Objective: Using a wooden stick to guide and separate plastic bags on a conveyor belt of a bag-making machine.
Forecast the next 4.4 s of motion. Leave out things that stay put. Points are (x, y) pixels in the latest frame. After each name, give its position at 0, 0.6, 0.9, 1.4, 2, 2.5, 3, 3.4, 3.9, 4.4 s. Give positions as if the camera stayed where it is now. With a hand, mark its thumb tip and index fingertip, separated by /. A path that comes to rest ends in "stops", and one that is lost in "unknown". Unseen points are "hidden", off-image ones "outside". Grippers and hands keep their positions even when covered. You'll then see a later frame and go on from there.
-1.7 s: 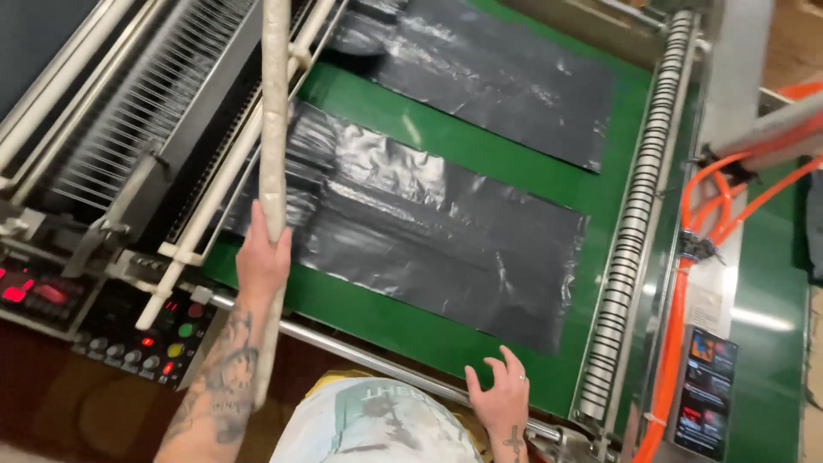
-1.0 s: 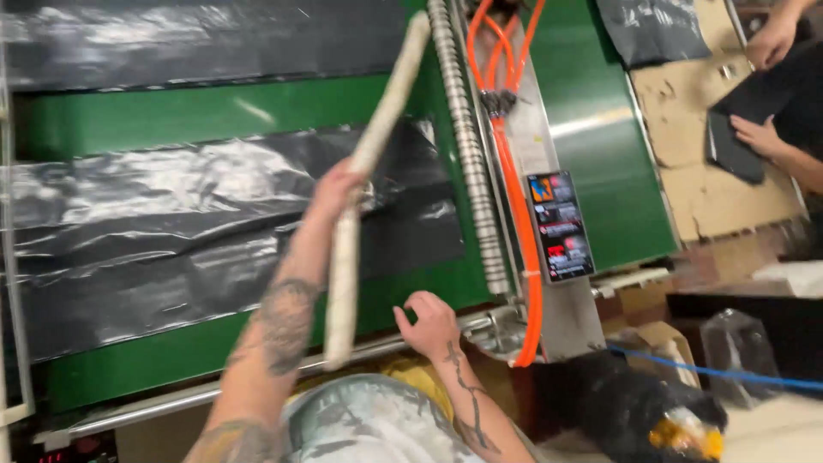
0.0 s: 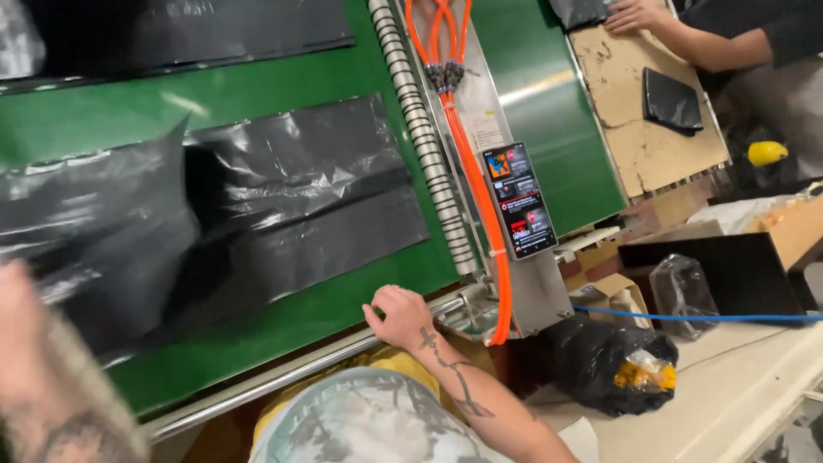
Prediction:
long pale wrapped stick: (71, 367) (306, 153) (244, 222) (149, 252) (366, 105) (305, 162) (122, 222) (248, 156) (352, 154) (297, 92)
left hand: (17, 259)/(34, 267) (312, 162)/(290, 138) (253, 236)/(212, 205) (83, 365)/(40, 354) (174, 384)/(164, 383) (171, 391)/(163, 390) (166, 390)/(159, 388) (155, 392)/(157, 387) (169, 394)/(165, 393) (168, 390)/(164, 390)
right hand: (366, 306)/(379, 314) (373, 307)/(382, 311) (340, 351)/(330, 316) (202, 314)/(185, 255) (367, 125)/(378, 113) (299, 195)/(314, 160) (157, 267)/(149, 201) (242, 175)/(249, 143) (354, 175)/(354, 168) (290, 109)/(301, 76)

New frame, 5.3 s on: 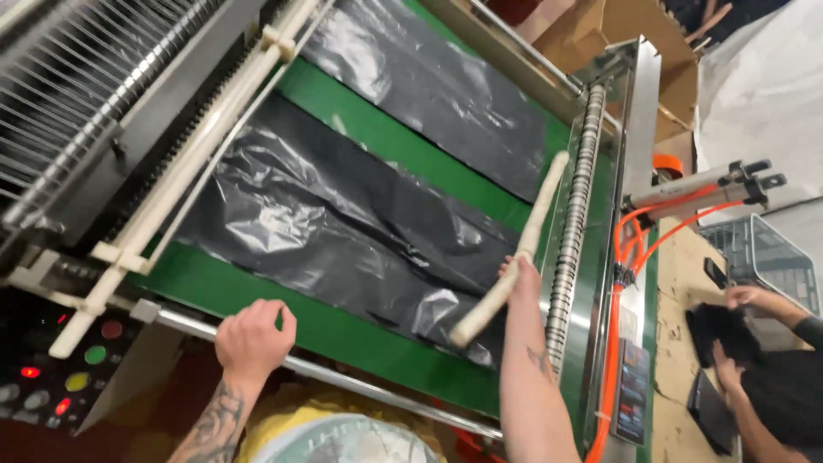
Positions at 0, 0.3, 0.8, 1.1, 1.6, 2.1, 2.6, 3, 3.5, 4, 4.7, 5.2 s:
long pale wrapped stick: (525, 255) (503, 248) (472, 190) (391, 169) (515, 255) (473, 227) (404, 169) (507, 246) (475, 251) (370, 188) (514, 244) (468, 219)
right hand: (521, 257)/(521, 256) (487, 276)/(479, 269) (455, 210)/(462, 204) (386, 183)/(385, 179) (523, 261)/(496, 272) (415, 339)/(412, 302) (381, 268)/(371, 250) (466, 295)/(467, 290) (420, 347)/(421, 318) (356, 309)/(360, 282) (470, 311)/(490, 308) (415, 303)/(432, 291)

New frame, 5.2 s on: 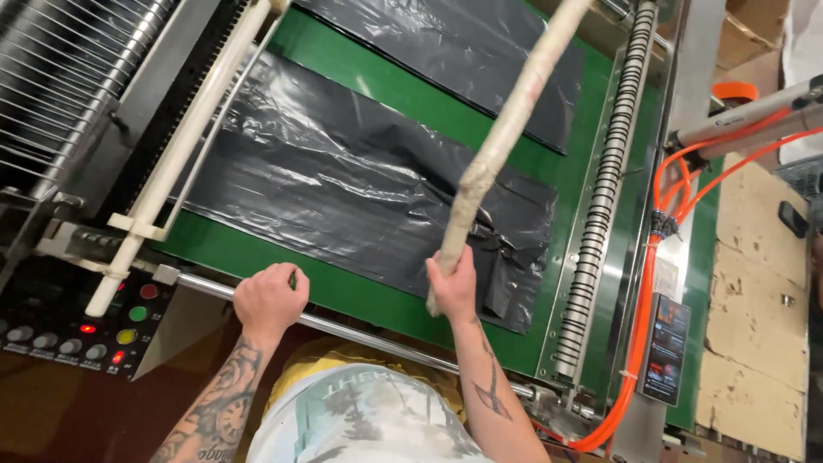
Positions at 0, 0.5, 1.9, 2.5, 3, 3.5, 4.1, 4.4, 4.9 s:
long pale wrapped stick: (482, 170) (339, 121) (406, 200) (373, 171) (437, 146) (530, 193) (425, 165) (337, 168) (318, 143)
right hand: (429, 261)/(446, 248) (335, 249)/(344, 232) (401, 321)/(426, 282) (379, 293)/(401, 247) (400, 237)/(441, 205) (504, 241)/(498, 238) (408, 267)/(423, 243) (368, 278)/(379, 244) (339, 262)/(347, 234)

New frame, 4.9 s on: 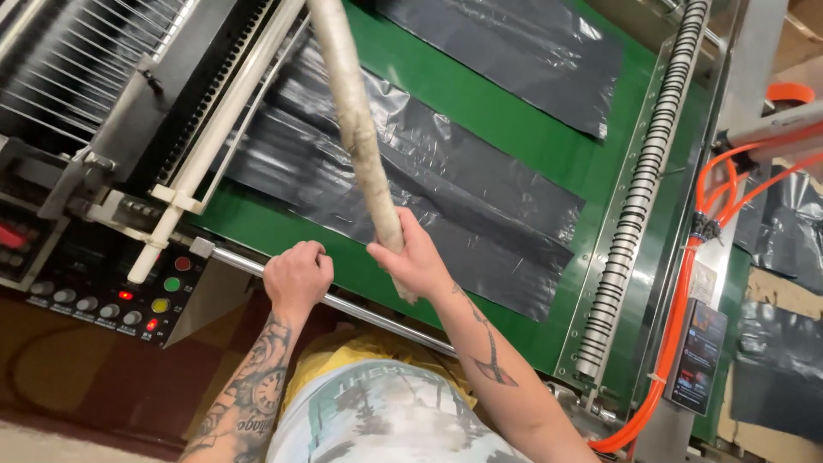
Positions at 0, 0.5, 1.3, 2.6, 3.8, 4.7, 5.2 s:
long pale wrapped stick: (356, 126) (554, 189) (440, 139) (504, 189) (559, 191) (389, 152) (526, 167)
left hand: (318, 258)/(319, 256) (318, 261)/(322, 259) (321, 258)/(322, 256) (327, 265)/(323, 269) (309, 264)/(309, 276) stops
right hand: (370, 247)/(379, 219) (501, 252)/(518, 252) (419, 250)/(428, 217) (453, 271)/(467, 247) (505, 255)/(521, 253) (390, 262)/(396, 249) (478, 243)/(494, 241)

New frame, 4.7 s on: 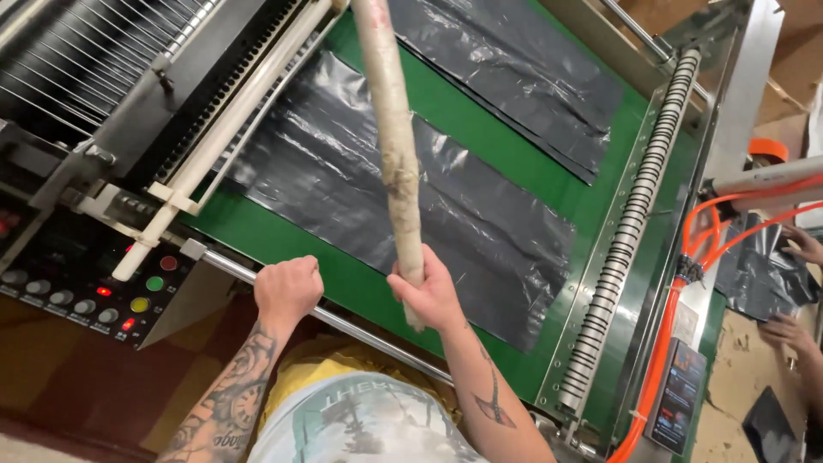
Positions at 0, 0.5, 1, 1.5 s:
long pale wrapped stick: (399, 167) (524, 193) (523, 205) (400, 167)
right hand: (390, 277)/(397, 264) (473, 263)/(488, 262) (464, 271)/(475, 266) (389, 278)/(397, 252)

